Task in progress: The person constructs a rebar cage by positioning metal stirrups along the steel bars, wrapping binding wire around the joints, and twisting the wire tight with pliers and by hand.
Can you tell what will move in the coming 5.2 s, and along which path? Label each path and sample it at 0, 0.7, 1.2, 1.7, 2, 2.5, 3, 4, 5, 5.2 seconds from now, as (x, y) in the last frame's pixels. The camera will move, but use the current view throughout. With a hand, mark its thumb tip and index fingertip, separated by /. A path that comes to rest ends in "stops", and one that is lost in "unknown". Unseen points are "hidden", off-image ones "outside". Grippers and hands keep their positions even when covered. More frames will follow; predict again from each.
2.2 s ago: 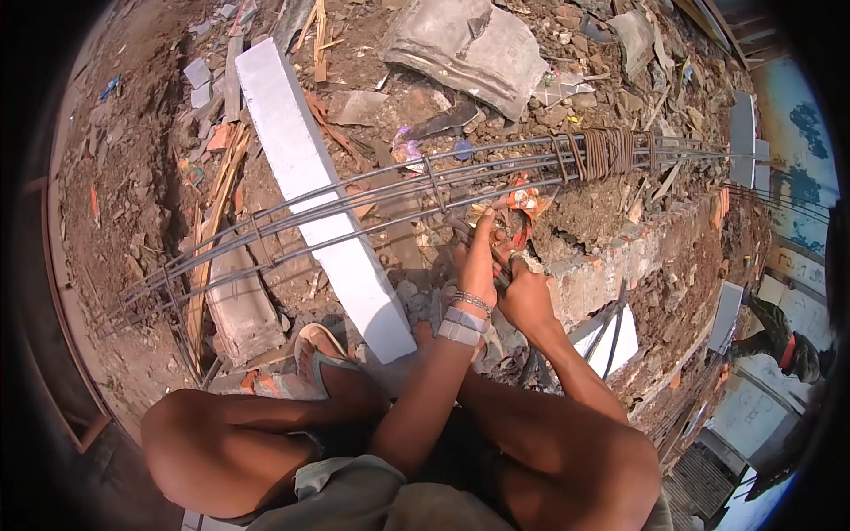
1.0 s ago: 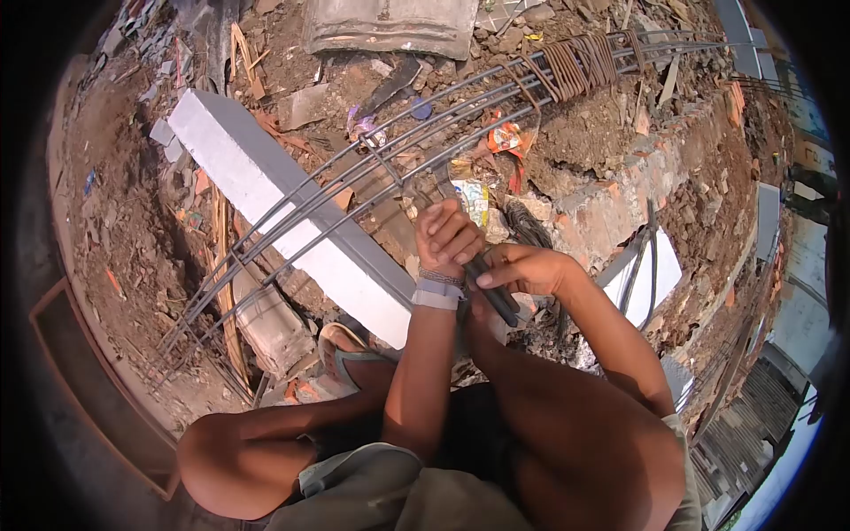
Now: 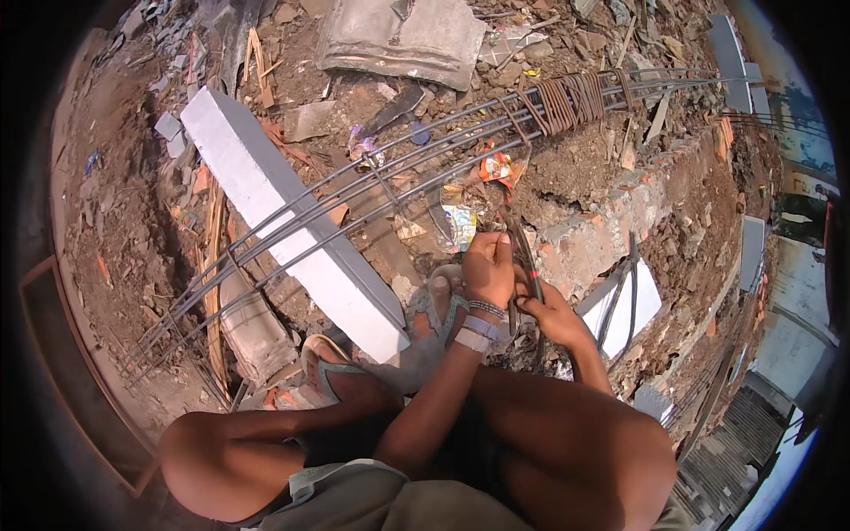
dark metal pliers: (522, 255) (588, 237) stops
single rusty stirrup: (515, 123) (515, 123) (515, 116) (509, 133) (513, 124) (515, 123) (514, 126) (533, 130) (509, 127) (510, 125)
bunch of rusty stirrups: (568, 102) (568, 102) (579, 94) (634, 85) stops
short piece of binding wire: hidden (548, 245) hidden hidden hidden (558, 217) (565, 210) (544, 144) stops
left hand: (503, 235)/(501, 237) (546, 237)/(541, 232) (526, 136)/(497, 83) (516, 149)/(498, 91) (529, 137)/(495, 84) (529, 145)/(498, 84) (504, 134)/(490, 95) (570, 152)/(561, 146) (566, 137)/(557, 143) (568, 138)/(556, 143)
right hand: (523, 302)/(515, 271) (557, 268)/(536, 271) (531, 110)/(564, 99) (617, 79)/(635, 77) (605, 92)/(611, 110) (560, 216)/(555, 210) (563, 210)/(562, 205) (530, 142)/(521, 136) (528, 136)/(521, 127) (526, 138)/(520, 128)

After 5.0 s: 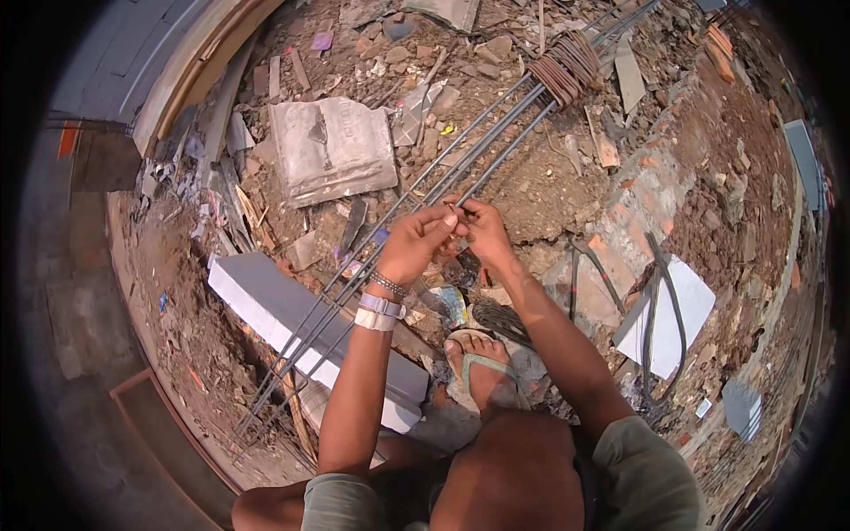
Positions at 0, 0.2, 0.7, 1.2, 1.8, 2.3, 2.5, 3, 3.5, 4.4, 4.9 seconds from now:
short piece of binding wire: (456, 219) (455, 217) (457, 220) (440, 228) (439, 226) (437, 222) (437, 224) (439, 222) (449, 219) hidden hidden
left hand: (454, 214)/(460, 216) (462, 210)/(463, 215) (458, 235)/(447, 227) (437, 246)/(417, 248) (431, 229)/(440, 235) (430, 222)/(422, 222) (422, 220)/(415, 217) (426, 215)/(426, 210) (438, 222)/(439, 221) (452, 236)/(452, 212) (427, 241)/(435, 228)
right hand: (449, 211)/(442, 204) (451, 213)/(443, 205) (450, 216)/(442, 209) (447, 217)/(438, 211) (452, 214)/(444, 213) (449, 212)/(439, 206) (455, 213)/(444, 208) (456, 217)/(448, 206) (447, 226)/(451, 216) (446, 236)/(437, 226) (452, 249)/(443, 228)

